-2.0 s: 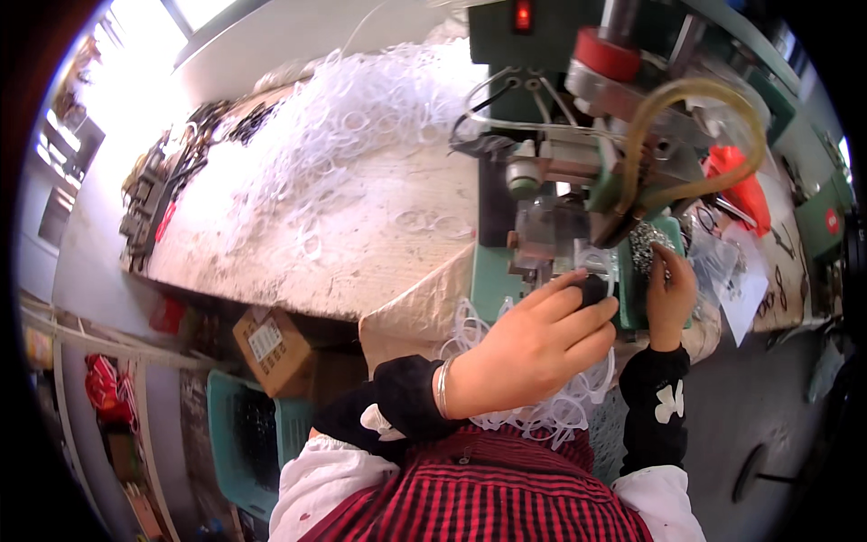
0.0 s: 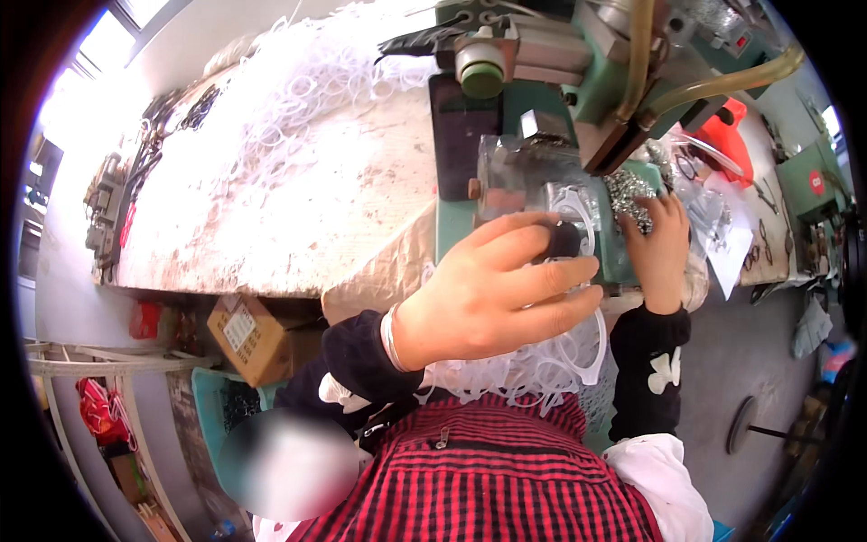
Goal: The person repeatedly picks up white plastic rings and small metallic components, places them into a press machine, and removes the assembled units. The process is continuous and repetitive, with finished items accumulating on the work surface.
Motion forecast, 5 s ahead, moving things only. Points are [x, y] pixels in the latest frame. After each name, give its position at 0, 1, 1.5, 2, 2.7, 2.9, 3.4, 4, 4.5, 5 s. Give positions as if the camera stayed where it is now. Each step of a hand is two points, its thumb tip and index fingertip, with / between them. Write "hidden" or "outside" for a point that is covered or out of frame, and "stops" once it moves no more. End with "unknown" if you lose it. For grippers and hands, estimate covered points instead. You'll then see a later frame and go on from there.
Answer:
white plastic eyeglass frame: hidden hidden hidden [329, 215] [361, 260] [594, 260] [582, 281] [581, 274] stops
white plastic eyeglass frame: hidden hidden hidden [339, 235] [339, 235] [339, 235] [339, 235] [339, 235] [366, 237] [472, 247]
left hand: [552, 296]/[588, 291] [283, 223]/[279, 210] [284, 195]/[288, 173] [321, 178]/[321, 153] [385, 226]/[390, 207] [553, 309]/[588, 303] [530, 285]/[554, 268] [329, 182]/[330, 164] [315, 202]/[315, 197] [509, 234]/[513, 207]
right hand: [631, 215]/[638, 199] [655, 220]/[655, 208] [650, 247]/[653, 238] [593, 195]/[613, 160] [642, 235]/[652, 219] [642, 216]/[649, 211] [647, 216]/[646, 208] [666, 255]/[669, 245] [597, 192]/[614, 155] [589, 229]/[621, 174]

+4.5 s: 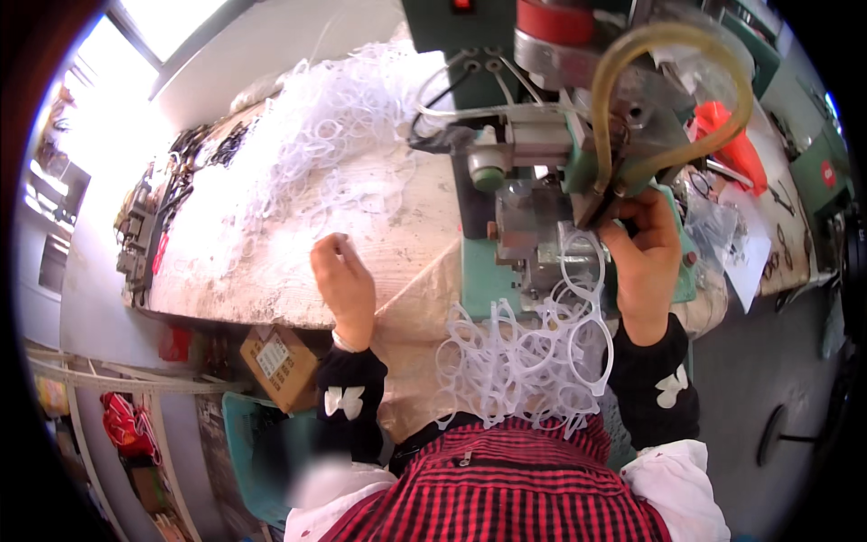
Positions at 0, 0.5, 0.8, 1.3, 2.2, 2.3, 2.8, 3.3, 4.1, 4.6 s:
white plastic eyeglass frame: [393, 277] [476, 293] [584, 298] [589, 309] [586, 306] [586, 306] [586, 306] hidden hidden hidden
white plastic eyeglass frame: hidden hidden hidden hidden hidden hidden [392, 174] [581, 305] [589, 308] [589, 308]
left hand: [344, 242]/[344, 237] [511, 277]/[513, 254] [571, 320]/[605, 318] [577, 332]/[601, 321] [379, 196]/[373, 184] [382, 182]/[386, 171] [379, 187]/[387, 173] [545, 333]/[590, 327] [488, 286]/[494, 255] [461, 142]/[448, 137]
right hand: [604, 222]/[619, 185] [595, 260]/[624, 205] [654, 250]/[661, 243] [661, 223]/[661, 218] [672, 280]/[674, 271] [653, 260]/[655, 251] [594, 227]/[614, 186] [657, 262]/[666, 244] [663, 240]/[663, 232] [661, 242]/[662, 229]

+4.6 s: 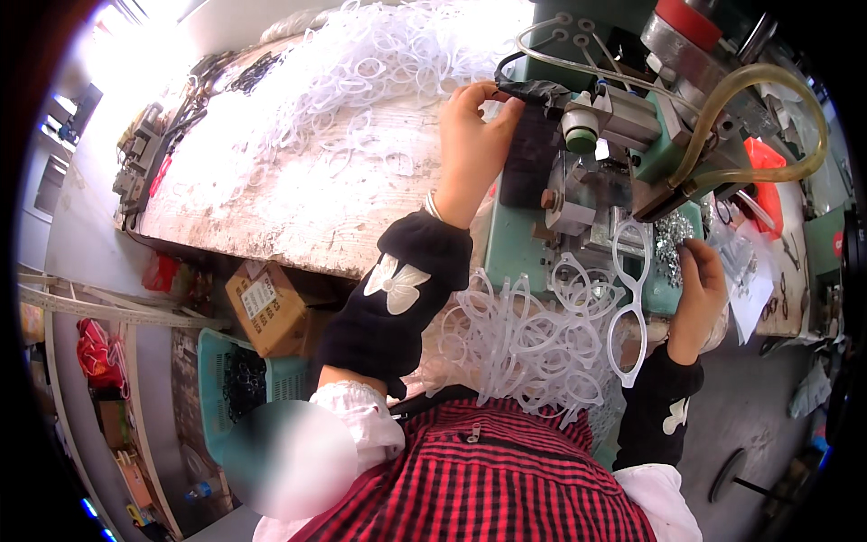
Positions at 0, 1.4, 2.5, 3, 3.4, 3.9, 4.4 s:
white plastic eyeglass frame: hidden [365, 234] [625, 299] [625, 299] [625, 299] hidden hidden
white plastic eyeglass frame: hidden hidden hidden hidden [444, 155] [549, 43] [638, 298]
left hand: [516, 107]/[501, 99] [358, 138]/[387, 171] [567, 460]/[579, 451] [517, 184]/[485, 146] [432, 128]/[447, 144] [553, 9]/[578, 76] [638, 279]/[639, 305]
right hand: [685, 254]/[688, 242] [679, 300]/[694, 288] [676, 244]/[682, 239] [670, 234]/[672, 226] [660, 234]/[666, 214] [654, 230]/[671, 186] [675, 242]/[679, 238]

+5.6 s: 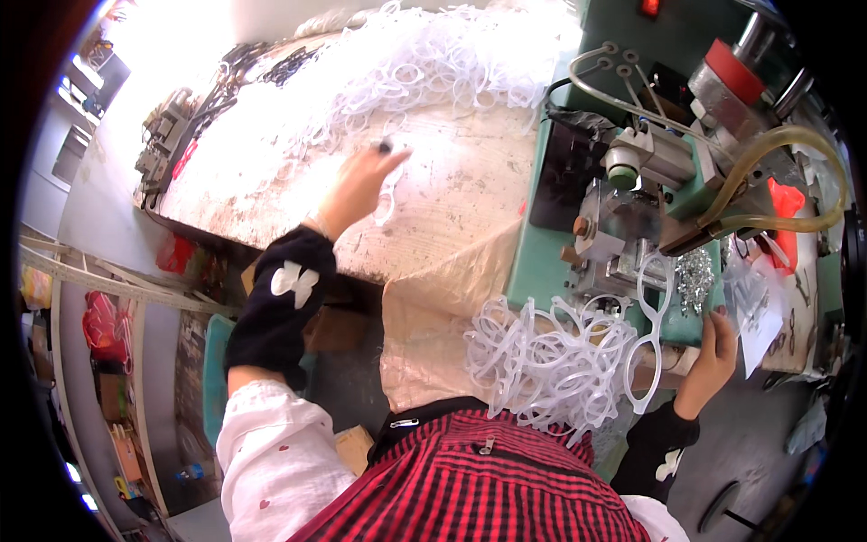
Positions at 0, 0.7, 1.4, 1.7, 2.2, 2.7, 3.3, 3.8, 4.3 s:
white plastic eyeglass frame: [387, 196] [491, 167] [664, 327] [653, 326] [650, 313] [650, 313] [650, 313] hidden hidden
small metal hinge: hidden hidden hidden hidden hidden hidden [661, 240] [679, 249] [655, 242]
left hand: [389, 175]/[408, 151] [475, 172]/[487, 150] [625, 337]/[661, 337] [629, 346]/[659, 339] [459, 93]/[452, 69] [428, 160]/[440, 143] [563, 173]/[520, 115] [441, 211]/[448, 199] [630, 160]/[636, 133]
right hand: [709, 322]/[712, 313] [673, 253]/[697, 223] [697, 276]/[703, 273] [708, 277]/[710, 273] [698, 288]/[703, 279] [699, 286]/[703, 278] [676, 251]/[699, 225] [693, 260]/[705, 237] [669, 250]/[670, 241]

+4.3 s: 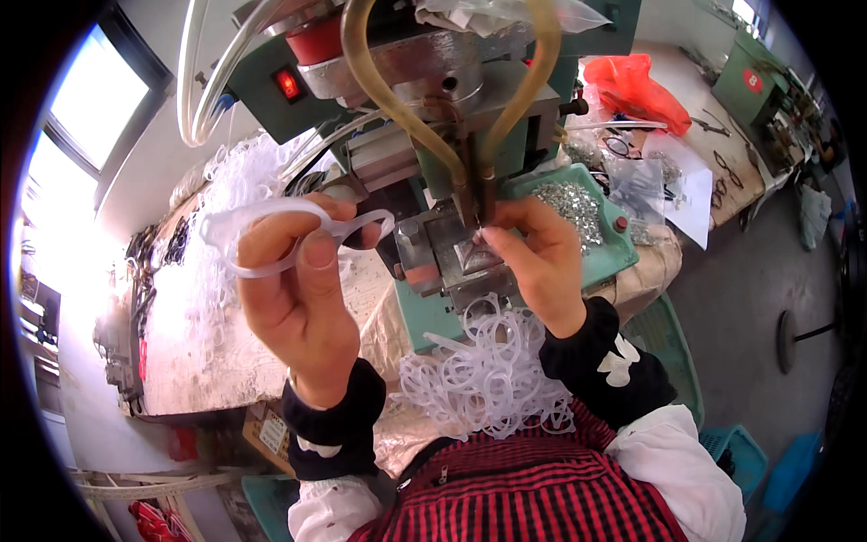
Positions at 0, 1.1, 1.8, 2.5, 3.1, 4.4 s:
white plastic eyeglass frame: [301, 233] [333, 194] [534, 300] [532, 306] [532, 306] hidden
left hand: [309, 251]/[317, 216] [325, 228]/[340, 200] [505, 335]/[520, 317] [303, 305]/[300, 295] [295, 272]/[298, 265] [493, 340]/[520, 317]
right hand: [495, 231]/[493, 222] [495, 232]/[500, 173] [582, 212]/[586, 209] [592, 209]/[591, 200] [582, 245]/[582, 238] [581, 208]/[585, 203]

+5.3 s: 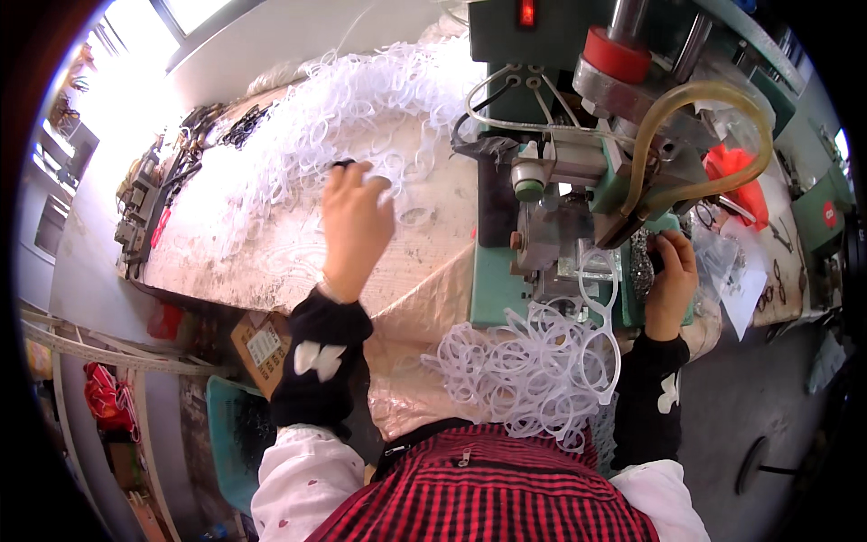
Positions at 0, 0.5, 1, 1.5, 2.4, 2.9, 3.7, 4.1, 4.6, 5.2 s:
white plastic eyeglass frame: hidden hidden [408, 228] [608, 320] [598, 328] [598, 328] [598, 328] hidden hidden hidden
white plastic eyeglass frame: hidden hidden hidden hidden hidden hidden [457, 208] [588, 315] [603, 322] [603, 322]
left hand: [382, 201]/[382, 188] [387, 236]/[389, 230] [399, 189]/[442, 203] [609, 307]/[609, 334] [348, 257]/[353, 256] [379, 203]/[379, 201] [470, 227]/[502, 184] [570, 336]/[607, 331] [546, 322]/[571, 304] [470, 159]/[455, 149]
right hand: [663, 243]/[663, 235] [648, 277]/[656, 265] [610, 243]/[634, 211] [650, 265]/[656, 256] [671, 258]/[672, 251] [662, 282]/[665, 276] [605, 247]/[623, 217] [643, 259]/[652, 241] [671, 265]/[674, 259] [665, 272]/[667, 266]

